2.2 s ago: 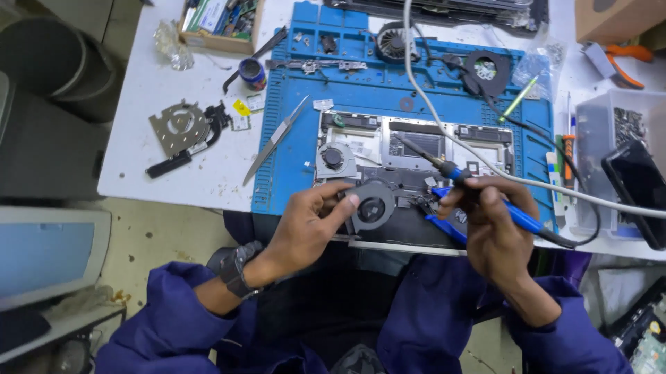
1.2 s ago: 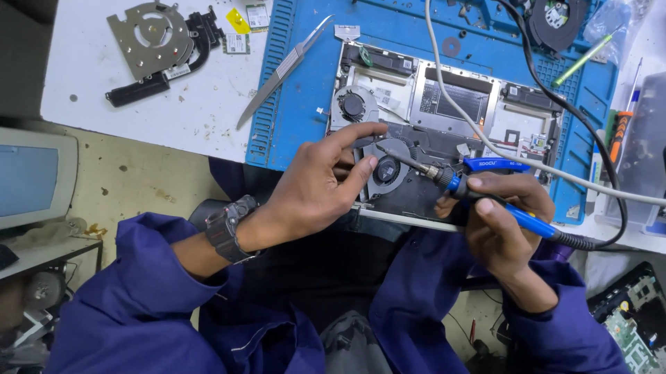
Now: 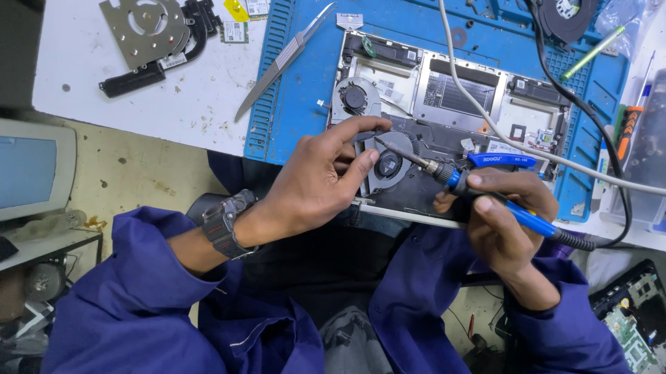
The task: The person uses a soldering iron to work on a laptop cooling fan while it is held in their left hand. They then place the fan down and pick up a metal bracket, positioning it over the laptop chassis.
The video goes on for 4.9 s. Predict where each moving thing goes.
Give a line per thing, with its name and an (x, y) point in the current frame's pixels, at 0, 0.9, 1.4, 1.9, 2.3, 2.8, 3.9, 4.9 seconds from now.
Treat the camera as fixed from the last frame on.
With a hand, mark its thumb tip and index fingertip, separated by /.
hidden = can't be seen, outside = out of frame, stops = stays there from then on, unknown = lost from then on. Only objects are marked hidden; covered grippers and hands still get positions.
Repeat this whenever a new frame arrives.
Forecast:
gray laptop cooling fan housing: (387, 163) (387, 163) (388, 163) (388, 163) (388, 163) (389, 163) (388, 163) (412, 183)
blue soldering iron: (477, 191) (477, 191) (477, 192) (477, 191) (477, 190) (477, 191) (475, 190) (519, 164)
left hand: (378, 155)/(392, 124) (377, 155)/(393, 125) (376, 155)/(392, 125) (377, 156)/(393, 126) (376, 155)/(394, 127) (377, 155)/(395, 126) (377, 156)/(393, 124) (399, 181)/(411, 149)
right hand: (484, 196)/(480, 183) (484, 199)/(478, 184) (485, 199)/(480, 184) (484, 199)/(481, 185) (486, 201)/(482, 184) (484, 201)/(483, 183) (485, 201)/(480, 184) (526, 181)/(504, 154)

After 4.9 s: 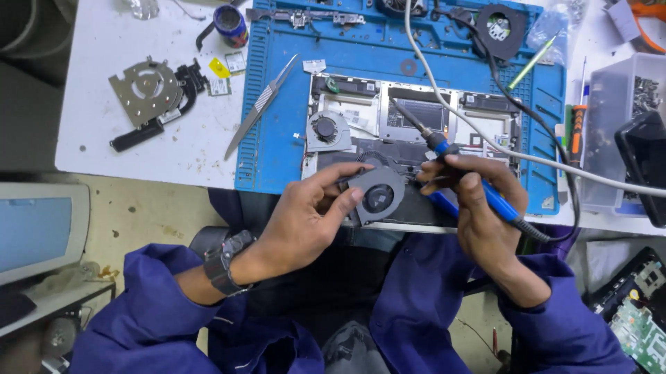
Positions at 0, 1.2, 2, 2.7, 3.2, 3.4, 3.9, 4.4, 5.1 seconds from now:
gray laptop cooling fan housing: (376, 195) (392, 227) (357, 185) stops
blue soldering iron: (462, 168) (447, 194) (450, 195) (447, 196) (445, 194) stops
left hand: (363, 195)/(372, 166) (383, 225)/(392, 202) (338, 174)/(356, 154) (339, 176)/(357, 154) (338, 175)/(356, 154) (337, 175)/(355, 154) (342, 175)/(357, 151) stops
right hand: (468, 181)/(451, 161) (412, 212)/(430, 182) (442, 202)/(445, 186) (444, 199)/(446, 185) (443, 200)/(446, 186) (439, 201)/(442, 186) stops

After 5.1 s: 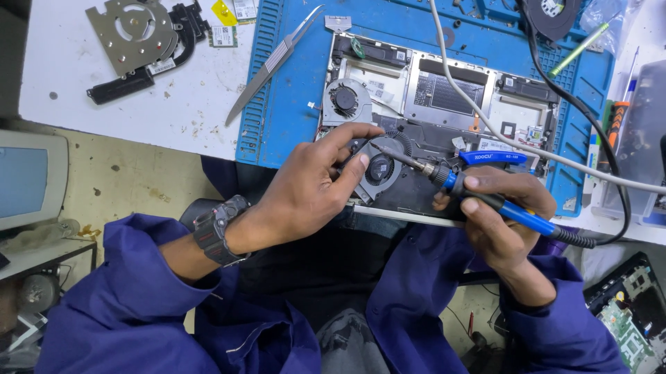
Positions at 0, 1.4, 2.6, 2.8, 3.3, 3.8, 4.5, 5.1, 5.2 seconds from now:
gray laptop cooling fan housing: (379, 166) (414, 203) (385, 160) (384, 164) stops
blue soldering iron: (471, 189) (480, 177) (532, 192) (507, 197) (473, 194) (467, 193) stops
left hand: (366, 160)/(383, 130) (397, 197)/(407, 172) (377, 169)/(377, 133) (374, 167)/(388, 124) (366, 167)/(385, 132) stops
right hand: (468, 196)/(473, 185) (457, 183)/(456, 162) (539, 198)/(538, 171) (506, 202)/(501, 182) (468, 198)/(470, 185) (461, 201)/(462, 185) stops

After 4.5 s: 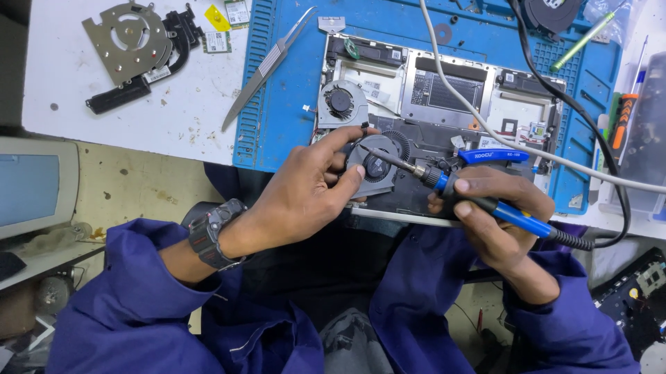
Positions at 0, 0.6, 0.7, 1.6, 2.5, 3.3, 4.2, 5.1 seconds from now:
blue soldering iron: (466, 193) (464, 193) (465, 193) (465, 194) (465, 194) (466, 193) (466, 193) (487, 177)
right hand: (461, 202)/(463, 185) (460, 200)/(462, 184) (460, 200)/(464, 184) (461, 201)/(463, 187) (459, 201)/(462, 185) (463, 200)/(466, 184) (460, 200)/(463, 184) (494, 191)/(486, 167)

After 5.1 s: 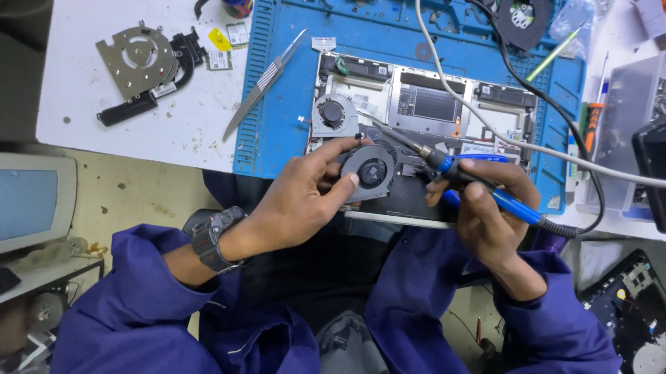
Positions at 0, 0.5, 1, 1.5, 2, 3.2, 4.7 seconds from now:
gray laptop cooling fan housing: (369, 171) (400, 206) (398, 212) (396, 208) (397, 205) (394, 207) (409, 227)
blue soldering iron: (466, 177) (456, 183) (454, 187) (452, 184) (462, 176) (462, 177) (468, 177)
left hand: (356, 176)/(374, 140) (382, 213)/(394, 186) (385, 197)/(404, 197) (380, 191)/(404, 193) (390, 207)/(405, 179) (391, 218)/(396, 184) (393, 234)/(401, 229)
right hand: (473, 189)/(465, 168) (420, 208)/(443, 181) (420, 209)/(442, 180) (426, 207)/(445, 180) (441, 201)/(454, 170) (445, 193)/(453, 168) (455, 204)/(457, 180)

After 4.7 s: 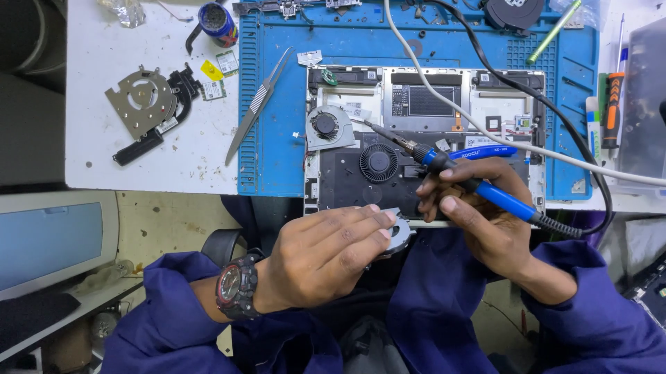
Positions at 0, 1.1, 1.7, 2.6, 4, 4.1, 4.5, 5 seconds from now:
gray laptop cooling fan housing: (394, 235) (356, 183) (371, 208) (375, 237) (356, 191) stops
blue soldering iron: (459, 175) (524, 167) (515, 177) (533, 197) (510, 169) (505, 163) (486, 165) (484, 168)
left hand: (379, 244)/(387, 237) (372, 196)/(363, 143) (347, 213)/(366, 197) (343, 255)/(342, 256) (365, 191)/(356, 156) (362, 186)/(362, 156) stops
right hand: (449, 204)/(449, 179) (521, 177)/(516, 156) (513, 173)/(513, 168) (525, 198)/(520, 191) (503, 173)/(497, 156) (493, 168)/(491, 152) (471, 170)/(469, 161) (470, 175)/(469, 165)

